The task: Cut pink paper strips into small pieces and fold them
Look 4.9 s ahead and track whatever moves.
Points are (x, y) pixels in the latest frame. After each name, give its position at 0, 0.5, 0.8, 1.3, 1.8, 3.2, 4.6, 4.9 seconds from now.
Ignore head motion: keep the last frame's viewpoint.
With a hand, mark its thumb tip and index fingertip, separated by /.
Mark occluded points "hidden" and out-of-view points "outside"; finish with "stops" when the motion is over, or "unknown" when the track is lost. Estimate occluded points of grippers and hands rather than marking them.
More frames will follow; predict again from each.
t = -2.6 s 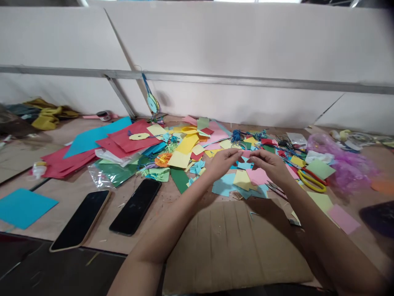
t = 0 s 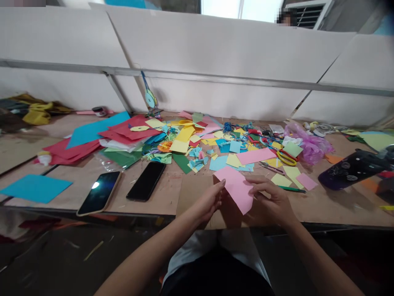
pink paper strip: (236, 187) (232, 186) (222, 180) (236, 188) (248, 191) (236, 182) (231, 178) (233, 182)
small metal scissors: (271, 168) (271, 168) (271, 168) (271, 168) hidden hidden (266, 198) (264, 198)
left hand: (228, 179)/(233, 185) (229, 191)/(232, 190) (220, 188)/(224, 188) (227, 197)/(226, 182) (238, 205)/(238, 194) (232, 185)/(228, 182) (237, 187)/(233, 186) (237, 187)/(232, 186)
right hand: (254, 191)/(251, 193) (251, 206)/(249, 188) (235, 213)/(232, 194) (246, 201)/(246, 194) (263, 194)/(261, 196) unknown

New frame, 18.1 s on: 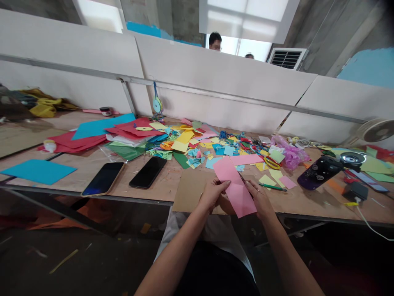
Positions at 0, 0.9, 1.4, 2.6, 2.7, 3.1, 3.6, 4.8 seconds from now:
pink paper strip: (235, 187) (236, 188) (235, 187) (236, 189) (236, 188) (238, 191) (237, 192) (238, 195)
left hand: (232, 182)/(231, 182) (233, 184)/(234, 182) (234, 184)/(235, 183) (236, 186)/(233, 190) (236, 186)/(233, 190) (237, 187)/(233, 192) (237, 188)/(234, 190) (239, 192)/(234, 194)

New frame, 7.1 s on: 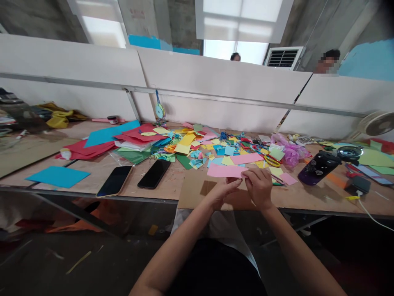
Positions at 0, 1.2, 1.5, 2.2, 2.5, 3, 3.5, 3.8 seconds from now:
pink paper strip: (228, 171) (218, 144) (217, 147) (220, 149) stops
left hand: (240, 178)/(240, 176) (227, 146)/(229, 149) (226, 148)/(229, 151) (232, 153)/(231, 155) (231, 151)/(231, 155) (230, 150)/(230, 155) stops
right hand: (246, 175)/(241, 174) (231, 149)/(232, 150) (230, 149)/(233, 151) stops

